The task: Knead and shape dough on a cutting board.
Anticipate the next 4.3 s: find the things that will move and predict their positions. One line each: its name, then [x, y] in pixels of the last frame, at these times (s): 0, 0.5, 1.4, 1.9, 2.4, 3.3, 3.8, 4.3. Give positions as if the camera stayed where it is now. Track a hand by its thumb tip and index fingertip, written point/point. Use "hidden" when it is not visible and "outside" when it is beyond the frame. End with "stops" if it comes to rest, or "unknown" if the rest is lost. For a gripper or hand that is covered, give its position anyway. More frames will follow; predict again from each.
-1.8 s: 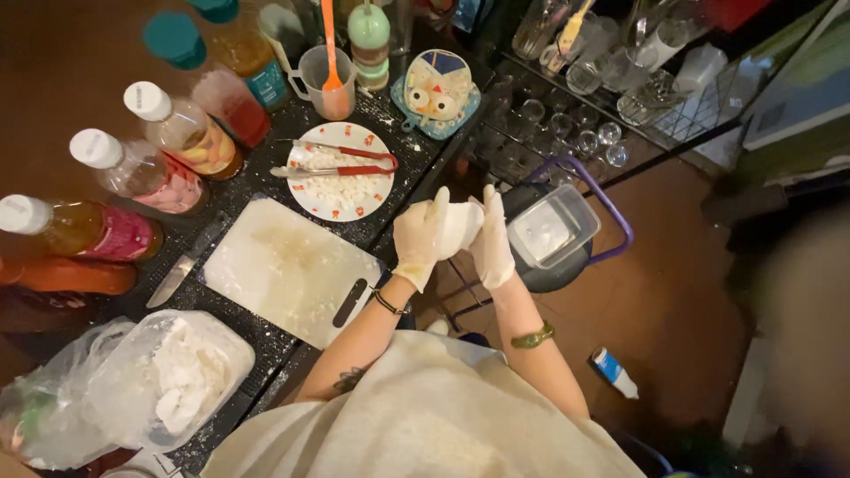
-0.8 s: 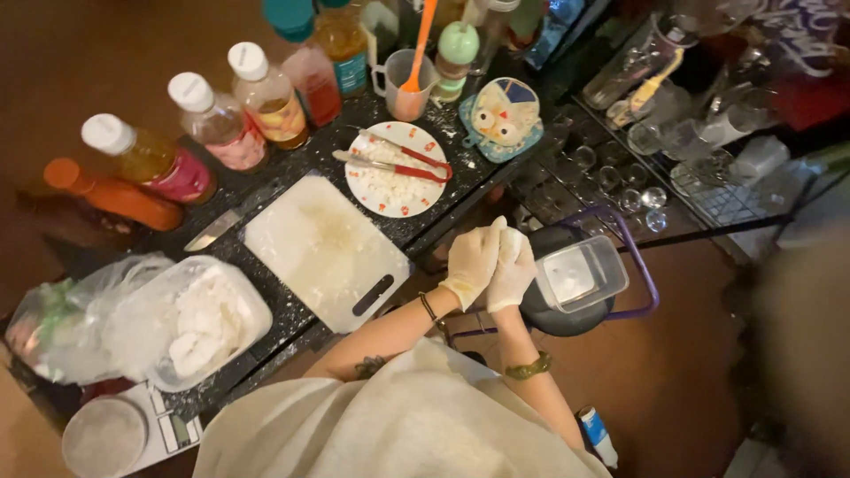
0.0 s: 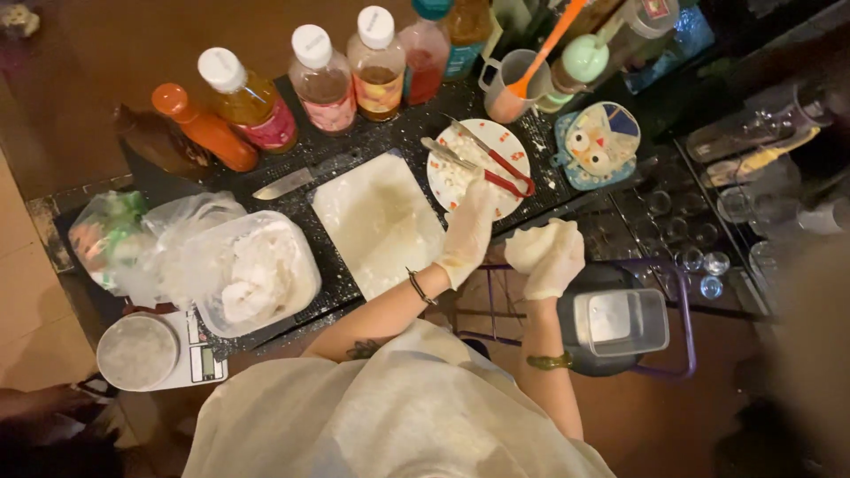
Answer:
small white dough ball: [530, 247] [495, 240] [386, 264] [317, 256] [318, 257] [296, 269] [311, 256] [297, 269]
large white dough lump: [262, 275] [262, 275] [262, 275] [235, 294] [127, 305] [249, 297] [172, 331] [189, 311]
left hand: [493, 196]/[486, 174] [471, 191]/[502, 197] [355, 239]/[345, 219] [285, 263]/[264, 243] [240, 284]/[210, 262] [299, 263]/[296, 252] [260, 280]/[237, 265] [285, 266]/[253, 250]
right hand: [573, 225]/[553, 223] [522, 199]/[504, 212] [378, 223]/[368, 238] [323, 218]/[303, 231] [325, 225]/[304, 232] [304, 230]/[285, 248] [316, 221]/[300, 236] [297, 222]/[285, 248]

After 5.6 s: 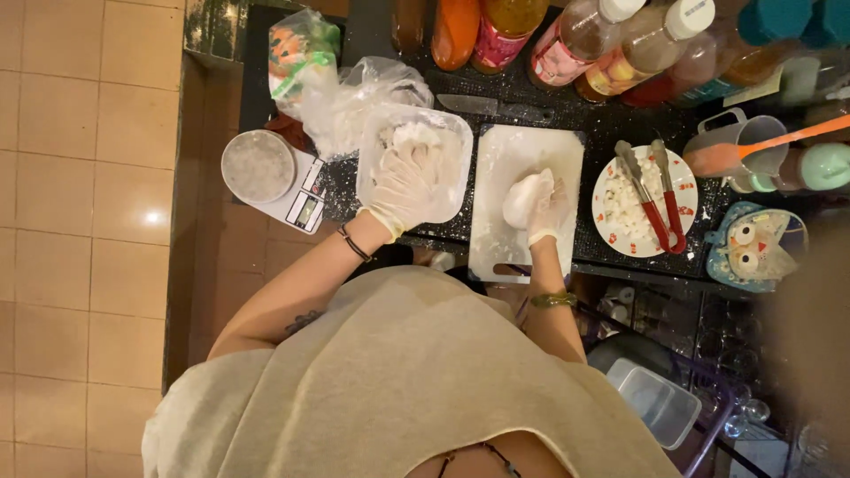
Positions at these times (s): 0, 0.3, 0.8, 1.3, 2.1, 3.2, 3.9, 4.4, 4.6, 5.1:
small white dough ball: [526, 199] [522, 200] [513, 197] [513, 192] [489, 181] [528, 179] [526, 179] [545, 211] [544, 196] [429, 185]
large white dough lump: [416, 157] [417, 167] [414, 162] [428, 167] [414, 150] [410, 150] [402, 147] [406, 151] [400, 146] [386, 126]
left hand: [432, 180]/[427, 158] [434, 167]/[417, 151] [441, 178]/[446, 151] [448, 159]/[439, 138] [378, 98]/[373, 95] [381, 99]/[382, 106] [364, 95]/[367, 93] [405, 122]/[406, 122] [377, 100]/[380, 108] [333, 68]/[338, 63]
right hand: [547, 175]/[544, 174] [541, 174]/[550, 175] [526, 177]/[535, 168] [555, 157]/[521, 156] [537, 149]/[513, 135] [565, 167]/[566, 139] [537, 184]/[579, 135] [520, 212]/[554, 176] [526, 194]/[560, 171] [423, 207]/[447, 143]

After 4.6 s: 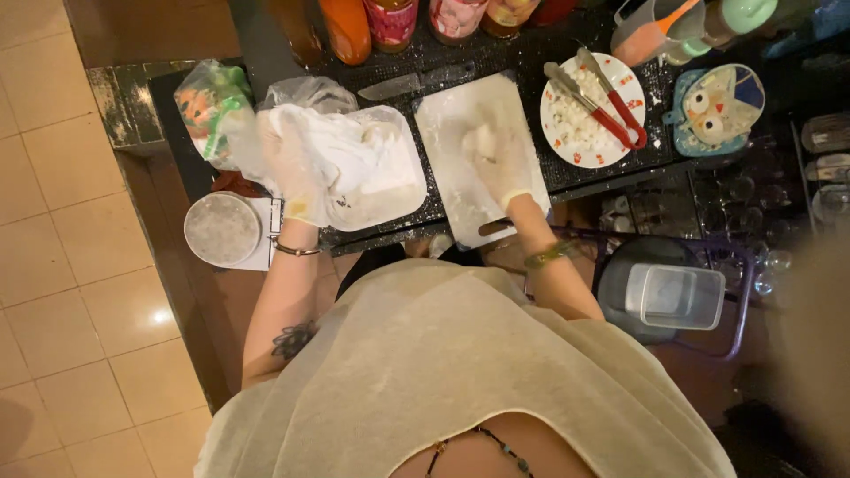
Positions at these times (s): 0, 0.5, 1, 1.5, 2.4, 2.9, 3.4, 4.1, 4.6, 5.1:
small white dough ball: [483, 143] [371, 177] [381, 169] [355, 174] stops
large white dough lump: [331, 151] [303, 137] [304, 134] [315, 142] [491, 151] [484, 167] [465, 126] [489, 166] [489, 151] [467, 120]
left hand: [290, 118]/[296, 124] [228, 104]/[232, 98] [237, 104]/[242, 99] [255, 106]/[260, 115] [476, 122]/[486, 136] [490, 151]/[484, 132] [468, 95]/[456, 123] [511, 157]/[498, 126] [512, 139]/[502, 124] [497, 78]/[480, 101]
right hand: [467, 148]/[491, 114] [375, 200]/[371, 131] [403, 174]/[407, 184] [379, 133]/[372, 83] [503, 142]/[510, 120] [483, 168]/[484, 134] [467, 104]/[480, 111] [513, 147]/[503, 133] [515, 130]/[511, 116] [540, 114]/[533, 103]

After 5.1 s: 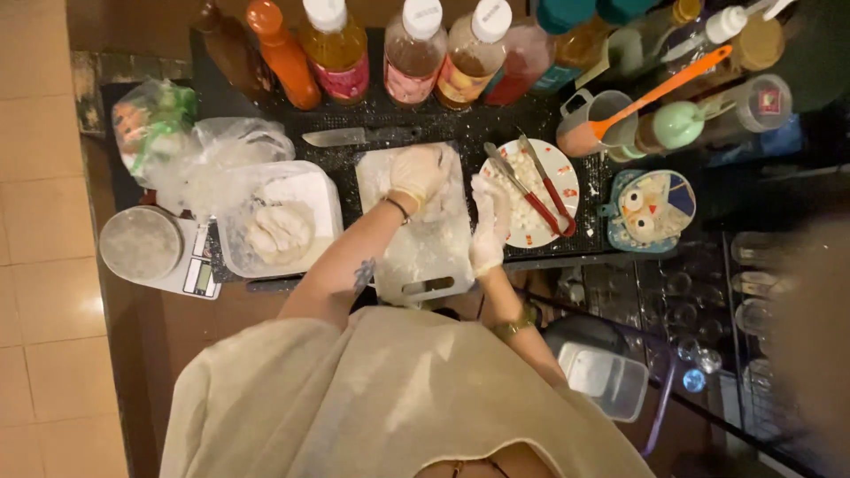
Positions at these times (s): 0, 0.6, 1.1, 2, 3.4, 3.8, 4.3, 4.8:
large white dough lump: [422, 183] [409, 235] [426, 221] [423, 211] [426, 227] [434, 218] [429, 197] [427, 217]
left hand: [453, 151]/[437, 167] [406, 224]/[396, 209] [431, 207]/[422, 189] [407, 171]/[411, 180] [404, 194]/[395, 185] [442, 215]/[442, 188] [431, 186]/[418, 179] [414, 176]/[422, 169]
right hand: [481, 195]/[478, 183] [419, 220]/[417, 206] [435, 221]/[429, 193] [444, 187]/[441, 185] [438, 221]/[442, 200] [439, 214]/[443, 193] [434, 179]/[440, 171] [443, 169]/[438, 163]

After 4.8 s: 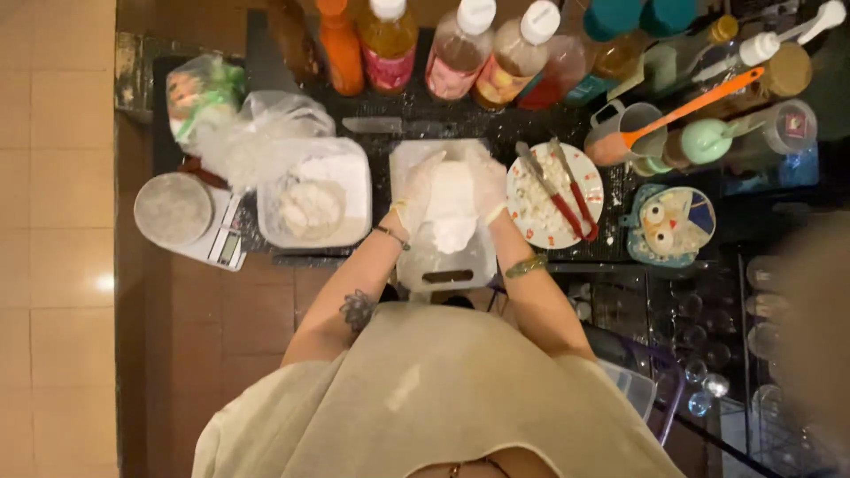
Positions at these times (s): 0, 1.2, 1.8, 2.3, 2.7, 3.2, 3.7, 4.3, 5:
large white dough lump: [452, 202] [465, 199] [452, 172] [461, 181] [464, 184] [465, 183] [461, 177] [462, 169] [465, 207]
left hand: [443, 159]/[451, 155] [470, 213]/[471, 195] [448, 124]/[447, 154] [459, 157]/[448, 152] [453, 164]/[453, 159] [472, 154]/[456, 150] [465, 164]/[455, 157] [464, 137]/[455, 149] [464, 215]/[452, 178]
right hand: [472, 155]/[467, 150] [456, 229]/[474, 199] [466, 144]/[467, 164] [470, 177]/[475, 159] [457, 201]/[468, 170] [480, 166]/[486, 156] [459, 167]/[465, 162] [461, 141]/[463, 148] [465, 215]/[479, 187]

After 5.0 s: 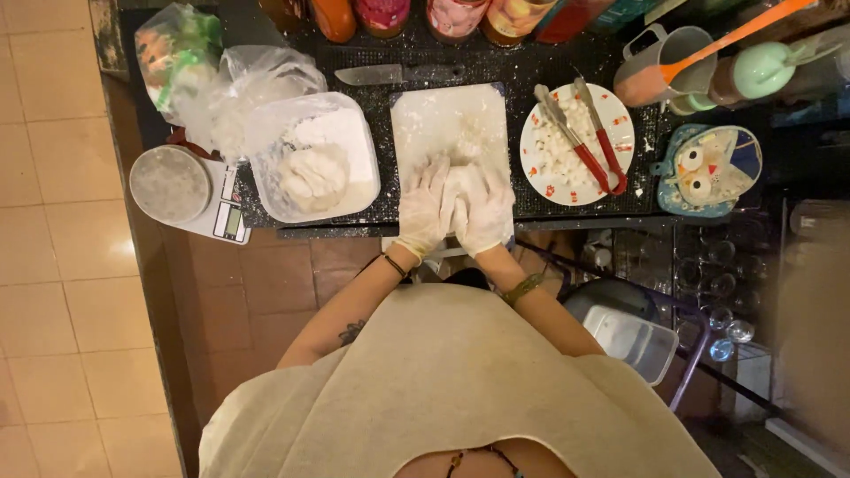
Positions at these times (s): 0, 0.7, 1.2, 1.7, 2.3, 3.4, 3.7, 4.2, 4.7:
large white dough lump: [458, 190] [453, 172] [462, 158] [447, 183] [443, 193] [459, 159] [452, 171] [460, 166] [456, 173]
left hand: [457, 198]/[443, 157] [460, 162]/[446, 147] [435, 113]/[447, 113] [438, 164]/[432, 165] [453, 164]/[430, 132] [455, 136]/[448, 102] [468, 149]/[443, 125] [463, 191]/[448, 154] [472, 188]/[450, 151]
right hand: [458, 200]/[472, 168] [464, 157]/[468, 147] [499, 113]/[479, 109] [458, 177]/[461, 164] [437, 206]/[455, 164] [497, 154]/[507, 132] [477, 175]/[468, 166] [481, 185]/[487, 157] [474, 178]/[475, 162]

